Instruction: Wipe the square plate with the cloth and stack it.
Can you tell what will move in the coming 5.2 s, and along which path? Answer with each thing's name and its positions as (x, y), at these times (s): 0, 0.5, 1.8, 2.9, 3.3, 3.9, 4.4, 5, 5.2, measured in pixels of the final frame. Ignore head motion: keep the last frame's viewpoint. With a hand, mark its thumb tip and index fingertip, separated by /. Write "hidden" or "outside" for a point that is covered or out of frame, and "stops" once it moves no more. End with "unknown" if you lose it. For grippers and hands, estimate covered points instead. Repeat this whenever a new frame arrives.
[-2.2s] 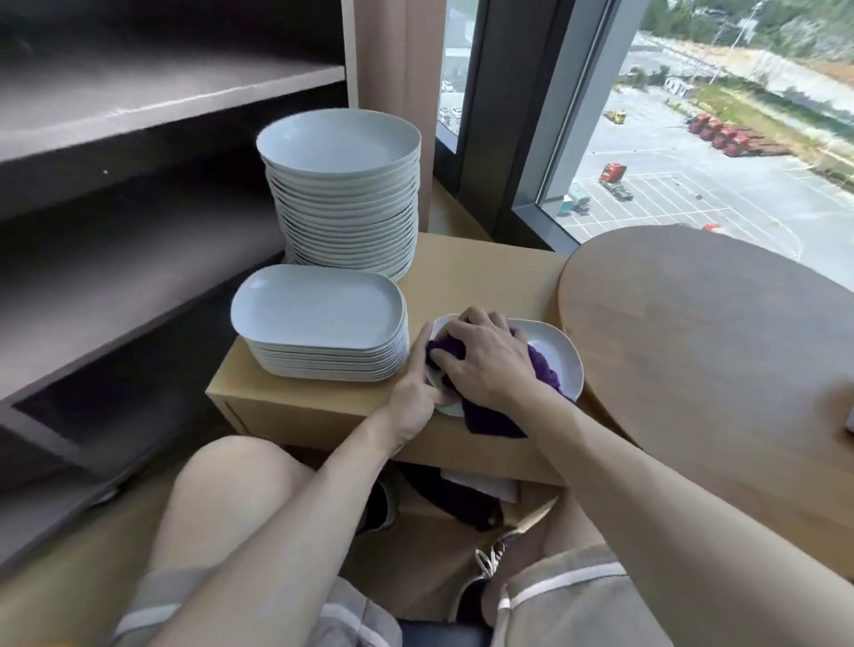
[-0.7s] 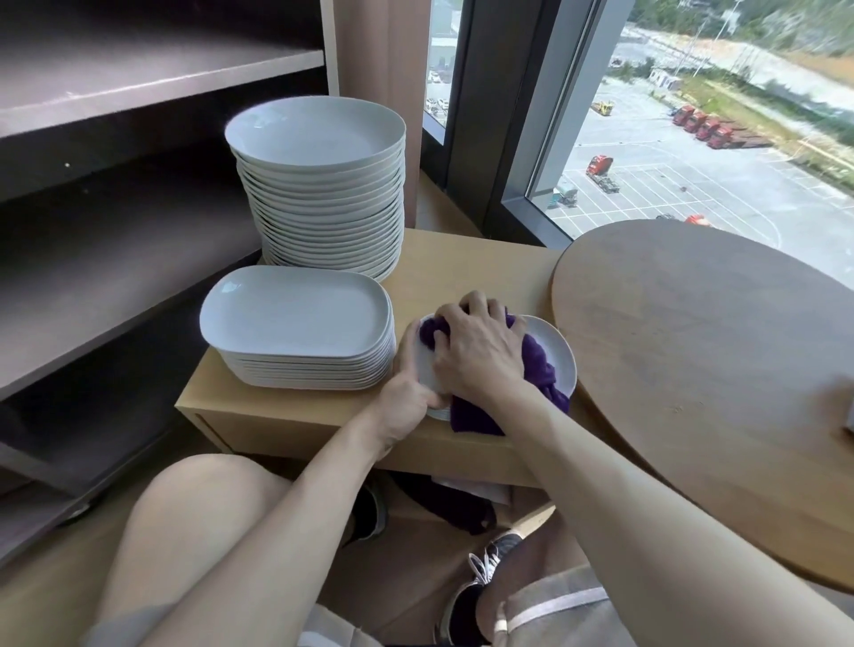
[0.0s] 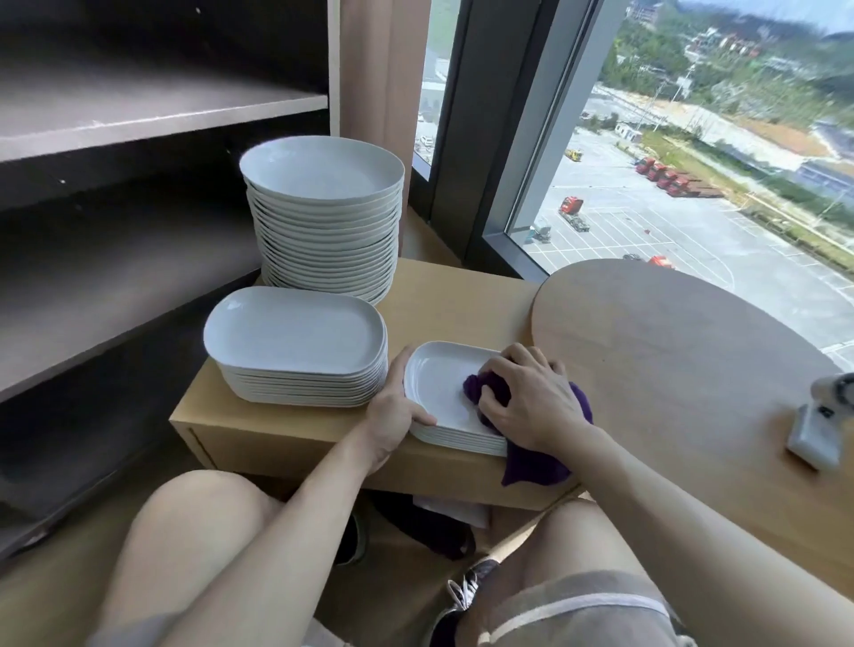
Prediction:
purple cloth: (531, 424) (518, 399) (526, 410) (519, 418) (511, 426) (503, 411) (503, 418) stops
white rounded rectangular plate: (483, 390) (480, 387) (473, 389) (475, 389) (474, 388) (473, 365) (429, 353) (318, 320) (308, 323)
left hand: (432, 425)/(416, 349) (432, 424)/(414, 341) (432, 421)/(429, 347) (439, 424)/(434, 360) (438, 417)/(428, 356) (439, 369)/(440, 345) (373, 345)/(387, 347) (239, 330)/(234, 305) (238, 319)/(217, 313)
right hand: (483, 386)/(482, 380) (467, 347)/(476, 356) (484, 350)/(483, 366) (506, 376)/(515, 356) (478, 406)/(499, 361) (489, 381)/(503, 350) (486, 388)/(496, 355) stops

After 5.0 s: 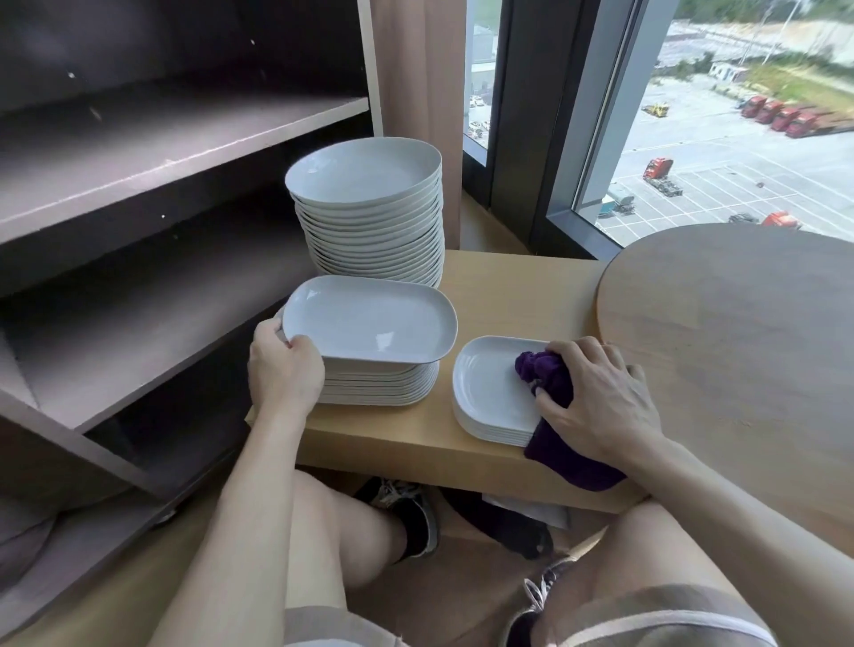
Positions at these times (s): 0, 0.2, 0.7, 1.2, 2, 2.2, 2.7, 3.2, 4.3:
purple cloth: (560, 416) (560, 418) (560, 416) (568, 414) (559, 437) (607, 433) (585, 381) (531, 396) (546, 388)
white rounded rectangular plate: (370, 320) (360, 324) (346, 331) stops
left hand: (292, 336)/(289, 312) (291, 326)/(275, 321) (389, 342)/(382, 310) (486, 403)/(456, 346) (502, 414)/(458, 347) (494, 419)/(459, 350) (491, 419)/(452, 347) (498, 414)/(452, 342) (484, 407)/(468, 339)
right hand: (537, 385)/(548, 351) (537, 385)/(549, 350) (536, 384)/(549, 348) (537, 371)/(540, 349) (511, 415)/(488, 396) (561, 410)/(542, 392) (532, 359)/(529, 337) (473, 372)/(465, 356) (496, 366)/(486, 345)

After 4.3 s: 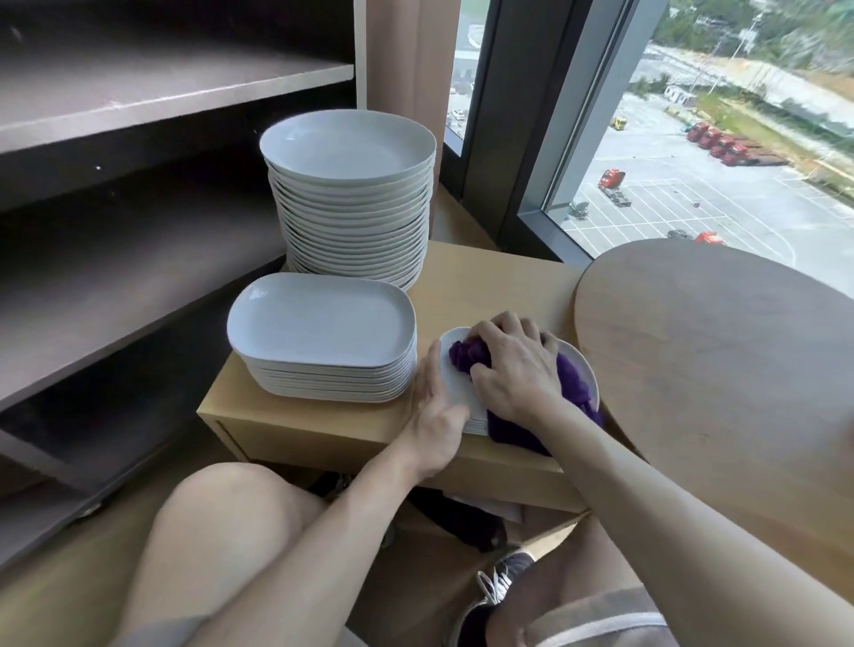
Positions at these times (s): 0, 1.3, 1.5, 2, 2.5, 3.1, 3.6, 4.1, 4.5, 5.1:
purple cloth: (527, 391) (561, 417) (525, 408) (555, 431) (570, 452) (565, 439) (559, 441) (561, 444) (558, 448) (554, 438)
white rounded rectangular plate: (518, 376) (521, 386) (524, 387) (527, 390) (524, 387) (529, 366) (392, 308) (352, 312) (326, 317) (326, 317)
left hand: (466, 409)/(451, 336) (485, 418)/(467, 363) (469, 420)/(467, 362) (480, 410)/(469, 351) (464, 388)/(465, 357) (481, 359)/(473, 316) (305, 303)/(313, 258) (298, 306)/(276, 282) (475, 383)/(482, 326) (491, 421)/(470, 333)
right hand: (479, 366)/(468, 343) (512, 388)/(510, 362) (465, 383)/(464, 356) (538, 402)/(531, 364) (531, 411)/(523, 385) (542, 407)/(533, 376) (534, 410)/(528, 379) (533, 412)/(522, 384) (523, 426)/(529, 360) (536, 398)/(534, 362)

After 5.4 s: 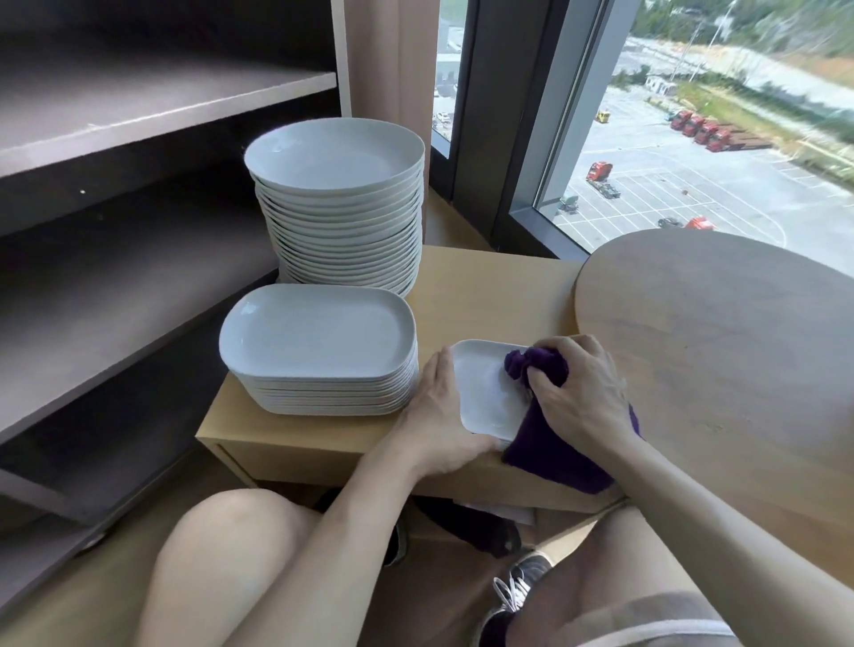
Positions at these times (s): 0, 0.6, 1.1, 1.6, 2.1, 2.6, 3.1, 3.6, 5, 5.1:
purple cloth: (555, 420) (517, 420) (577, 450) (538, 401) (545, 436) (552, 409) (522, 428) (553, 430) (572, 432) (571, 424)
white rounded rectangular plate: (523, 391) (525, 389) (526, 397) (524, 392) (518, 391) (522, 393) (519, 393) (521, 391) (520, 360) (511, 356)
left hand: (513, 443)/(454, 346) (474, 422)/(462, 349) (489, 440)/(447, 346) (487, 435)/(479, 349) (485, 432)/(459, 344) (498, 444)/(481, 352) (490, 430)/(465, 356) (493, 444)/(454, 356) (465, 363)/(464, 314) (451, 354)/(459, 306)
right hand: (533, 365)/(529, 350) (472, 396)/(445, 375) (527, 417)/(506, 406) (466, 380)/(463, 357) (485, 411)/(474, 395) (502, 360)/(508, 355) (476, 408)/(470, 380) (518, 394)/(546, 350) (549, 402)/(544, 366) (552, 395)/(548, 358)

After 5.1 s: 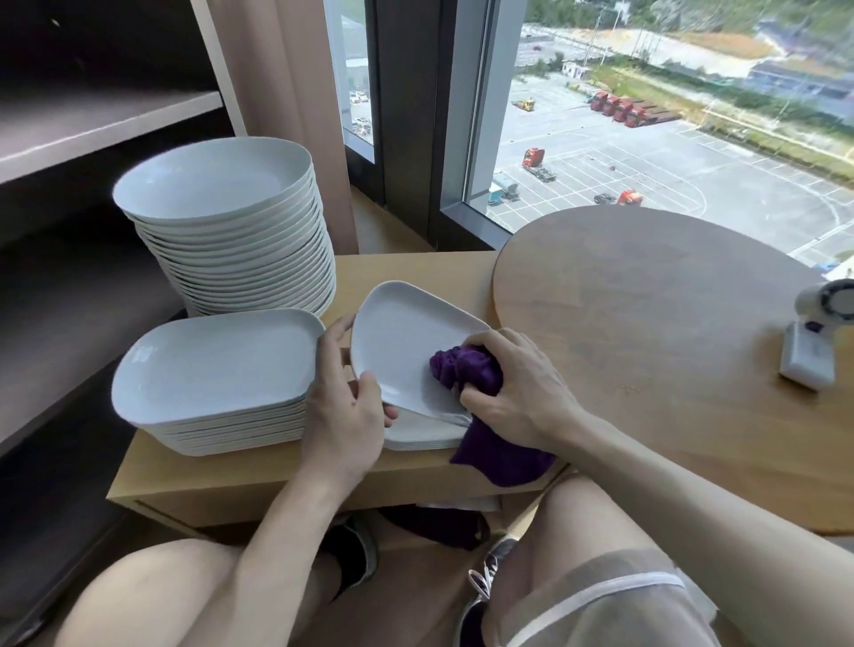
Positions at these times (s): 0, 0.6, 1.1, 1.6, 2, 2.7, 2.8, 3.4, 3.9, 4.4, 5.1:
purple cloth: (490, 412) (495, 411) (493, 422) (482, 419) (474, 412) (453, 437) (475, 440) (468, 394) (436, 429) (498, 412) (432, 423)
white rounded rectangular plate: (427, 355) (268, 330) (237, 357) (222, 361) stops
white rounded rectangular plate: (424, 427) (424, 427) (424, 427) (424, 427) (417, 401) (423, 401) (422, 403) (427, 397) (437, 402) (435, 396) (423, 393)
left hand: (362, 365)/(361, 316) (197, 373)/(170, 323) (165, 374)/(97, 348) (382, 399)/(369, 351) (431, 446)/(392, 369) (418, 441)/(379, 355) (421, 439)/(381, 363) (417, 446)/(370, 366) (402, 443)/(368, 356) (417, 440)/(372, 358) (384, 429)/(363, 361)
right hand: (467, 387)/(462, 351) (471, 376)/(475, 342) (457, 411)/(463, 355) (461, 400)/(455, 354) (449, 383)/(446, 348) (411, 433)/(386, 410) (430, 431)/(415, 409) (403, 377)/(417, 355) (383, 433)/(376, 387) (472, 405)/(457, 359) (368, 408)/(374, 392)

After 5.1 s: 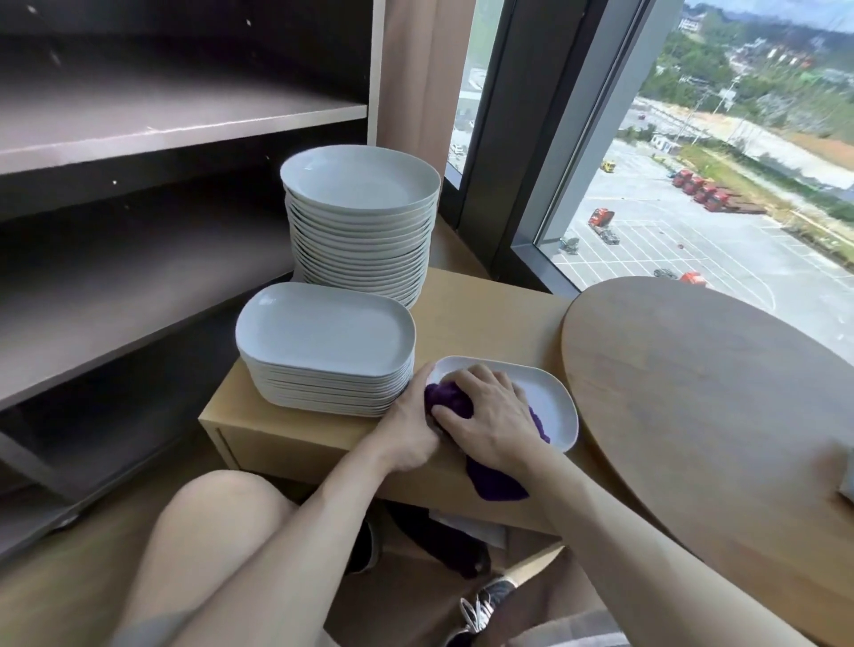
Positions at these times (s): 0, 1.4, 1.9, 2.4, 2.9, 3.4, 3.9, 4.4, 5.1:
purple cloth: (488, 435) (488, 423) (515, 448) (530, 456) (528, 456) (520, 448) (526, 434) (523, 435) (523, 445)
white rounded rectangular plate: (502, 403) (500, 400) (500, 400) (500, 400) (500, 401) (500, 389) (509, 369) (403, 305) (360, 319)
left hand: (440, 429)/(434, 364) (444, 432)/(434, 357) (475, 440)/(452, 365) (467, 441)/(446, 370) (466, 440)/(450, 375) (460, 414)/(445, 373) (452, 383)/(466, 349) (332, 304)/(332, 262) (288, 325)/(284, 278)
right hand: (437, 405)/(440, 393) (442, 407)/(445, 391) (493, 441)/(495, 391) (519, 451)/(502, 399) (514, 448)/(503, 398) (504, 441)/(498, 391) (514, 433)/(509, 379) (514, 438)/(505, 384) (509, 443)/(505, 391)

